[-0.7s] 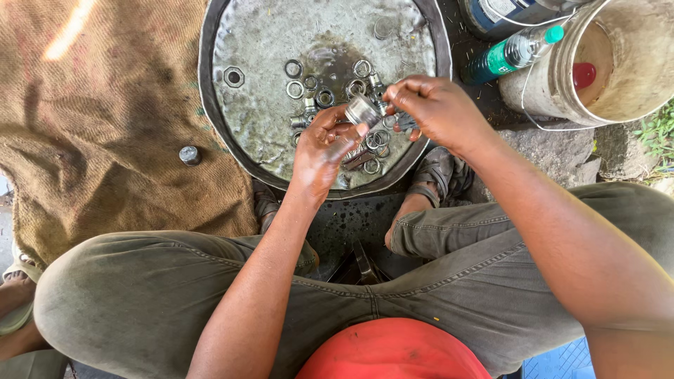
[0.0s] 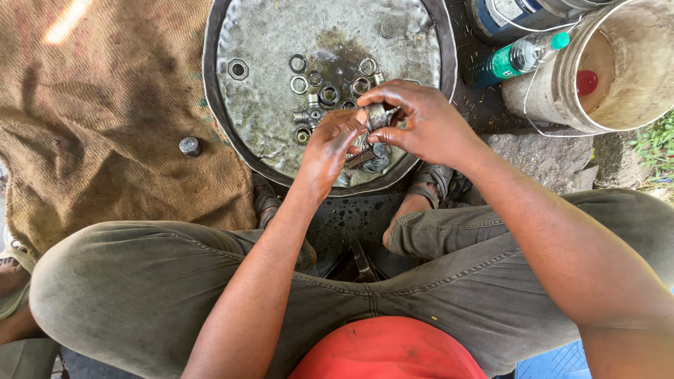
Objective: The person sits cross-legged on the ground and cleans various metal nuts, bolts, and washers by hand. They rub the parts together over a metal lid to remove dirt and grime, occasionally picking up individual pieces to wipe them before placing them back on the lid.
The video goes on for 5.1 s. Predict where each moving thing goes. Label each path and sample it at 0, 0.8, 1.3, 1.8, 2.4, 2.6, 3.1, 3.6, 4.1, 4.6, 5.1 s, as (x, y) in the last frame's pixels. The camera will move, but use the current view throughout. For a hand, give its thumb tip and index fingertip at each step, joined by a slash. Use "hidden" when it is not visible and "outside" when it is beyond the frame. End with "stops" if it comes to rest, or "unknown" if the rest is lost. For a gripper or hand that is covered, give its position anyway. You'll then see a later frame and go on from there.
shiny steel bearing cup: (376, 116) (400, 96) (400, 90) (414, 85) (342, 83) (254, 87) (182, 151) stops
small grey-blue rag: (379, 158) (379, 158) (379, 158) (379, 158) (379, 158) (379, 158) (379, 158) (379, 158) (379, 158) (398, 150) (400, 109)
left hand: (359, 119)/(360, 118) (337, 103)/(343, 104) (355, 119)/(350, 102) (360, 111)/(353, 97) (359, 149)/(356, 145) (370, 151)/(363, 144) (372, 145)/(367, 131) (369, 154)/(366, 148) (348, 122)/(344, 125) (350, 125)/(341, 129) (352, 128)/(344, 132)
right hand: (369, 141)/(360, 99) (390, 113)/(390, 76) (393, 113)/(395, 79) (402, 107)/(403, 76) (331, 107)/(321, 75) (251, 110)/(230, 90) (177, 137)/(155, 122) (338, 90)/(333, 72) (408, 140)/(409, 121) (399, 153)/(397, 147) (406, 117)/(408, 107)

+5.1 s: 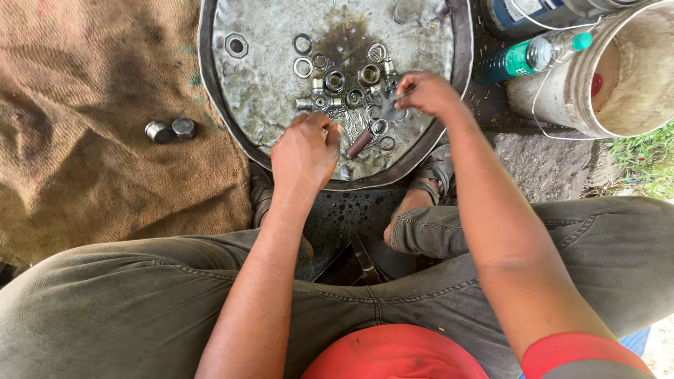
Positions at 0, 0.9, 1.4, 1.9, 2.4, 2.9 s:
shiny steel bearing cup: hidden hidden hidden (311, 93) (297, 124) (294, 139)
small grey-blue rag: (390, 106) (376, 99) (380, 111) (385, 92) (343, 73) (327, 78)
left hand: (336, 127)/(327, 130) (335, 121)/(321, 111) (360, 118)/(339, 80) (336, 119)/(322, 86) (317, 129)/(306, 89) (319, 133)/(301, 98)
right hand: (397, 106)/(399, 95) (371, 104)/(372, 93) (367, 120)/(363, 101) (370, 96)/(363, 76) (350, 70)/(345, 50) (339, 91)/(331, 74)

